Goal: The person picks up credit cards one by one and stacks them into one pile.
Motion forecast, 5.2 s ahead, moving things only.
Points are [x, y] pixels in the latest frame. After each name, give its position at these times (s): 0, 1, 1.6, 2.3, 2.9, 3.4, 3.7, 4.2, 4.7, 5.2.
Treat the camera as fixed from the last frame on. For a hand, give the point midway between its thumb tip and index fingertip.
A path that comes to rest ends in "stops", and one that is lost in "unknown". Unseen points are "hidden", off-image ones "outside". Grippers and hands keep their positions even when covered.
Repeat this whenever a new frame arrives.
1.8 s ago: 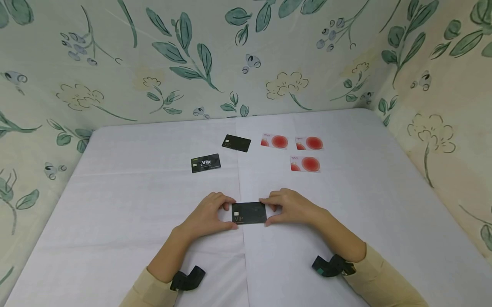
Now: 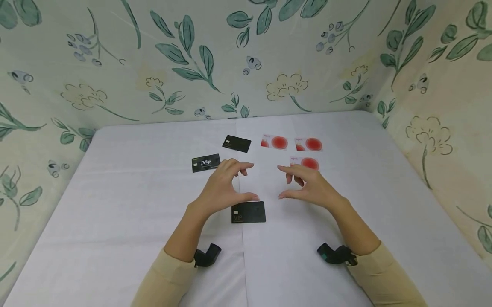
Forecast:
left hand: [259, 183] [295, 164] [306, 165] [299, 162] [300, 162] [300, 163] [300, 164] [299, 164] [298, 169] [294, 173]
right hand: [283, 185] [314, 162] [326, 156] [326, 161] [323, 167] [323, 167] [323, 168] [321, 167] [320, 171] [315, 174]

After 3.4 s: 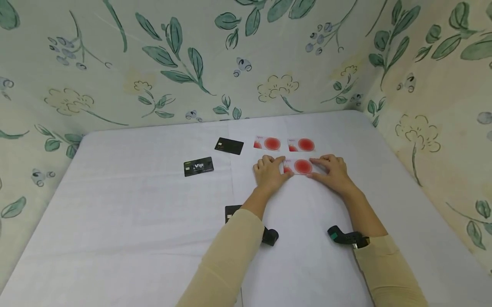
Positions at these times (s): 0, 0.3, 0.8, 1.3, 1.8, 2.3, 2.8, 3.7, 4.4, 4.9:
white card with red circles: [298, 166] [298, 168] [299, 168] [298, 171] [294, 174] [286, 174] [279, 172] [268, 175] [254, 186] [247, 194]
left hand: [293, 164] [293, 165] [292, 165] [291, 170] [287, 174] [281, 172] [273, 171] [260, 176] [244, 188] [239, 198]
right hand: [315, 167] [316, 169] [314, 167] [312, 171] [308, 174] [302, 173] [297, 172] [287, 177] [273, 189] [266, 197]

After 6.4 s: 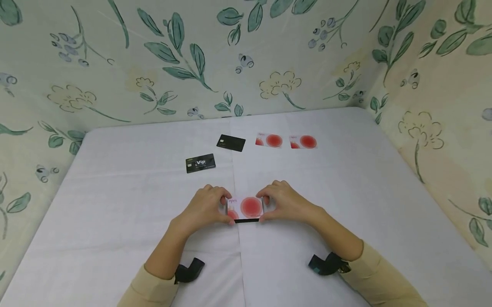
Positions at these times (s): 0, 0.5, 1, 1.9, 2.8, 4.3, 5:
left hand: [235, 212] [234, 214] [234, 214] [235, 213] [226, 189] [189, 164] [185, 166]
right hand: [262, 211] [260, 214] [260, 214] [261, 213] [254, 193] [225, 165] [219, 160]

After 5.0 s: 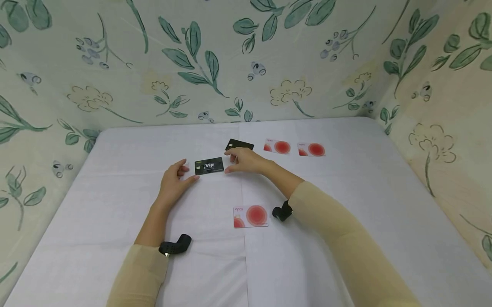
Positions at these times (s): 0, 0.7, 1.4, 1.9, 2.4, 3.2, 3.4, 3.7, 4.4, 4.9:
black card with large white Vip logo: [209, 166] [209, 166] [211, 168] [212, 171] [213, 176] [222, 181] [224, 182] [228, 182] [239, 188] [245, 195]
left hand: [195, 168] [202, 166] [203, 169] [204, 173] [207, 178] [213, 185] [215, 186] [218, 186] [228, 192] [234, 199]
right hand: [228, 163] [224, 165] [225, 166] [227, 169] [230, 174] [239, 181] [242, 182] [246, 182] [258, 189] [265, 197]

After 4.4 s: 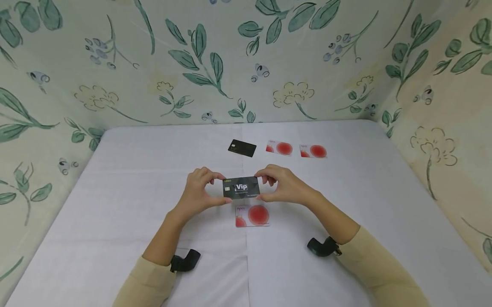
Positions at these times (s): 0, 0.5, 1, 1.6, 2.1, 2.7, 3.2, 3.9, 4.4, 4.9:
black card with large white Vip logo: [241, 188] [247, 195] [251, 202] [252, 208] [253, 213] stops
left hand: [231, 191] [237, 198] [241, 204] [243, 212] [243, 217] [243, 218] [242, 219] [242, 219] [241, 212] [240, 196]
right hand: [261, 189] [267, 196] [271, 203] [271, 212] [271, 216] [271, 218] [271, 218] [271, 217] [271, 212] [269, 195]

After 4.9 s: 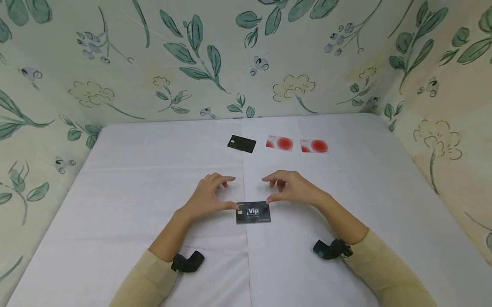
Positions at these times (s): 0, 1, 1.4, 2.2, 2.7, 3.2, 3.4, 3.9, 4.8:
plain black chip card: [241, 144] [241, 144] [241, 144] [242, 144] [242, 145] [243, 148] [242, 150] [242, 151] [245, 154]
left hand: [240, 194] [235, 161] [236, 152] [238, 139] [240, 143] [237, 147] [237, 148] [237, 152] [240, 154]
right hand: [269, 193] [262, 160] [257, 151] [254, 147] [253, 148] [253, 149] [253, 150] [255, 152] [259, 155]

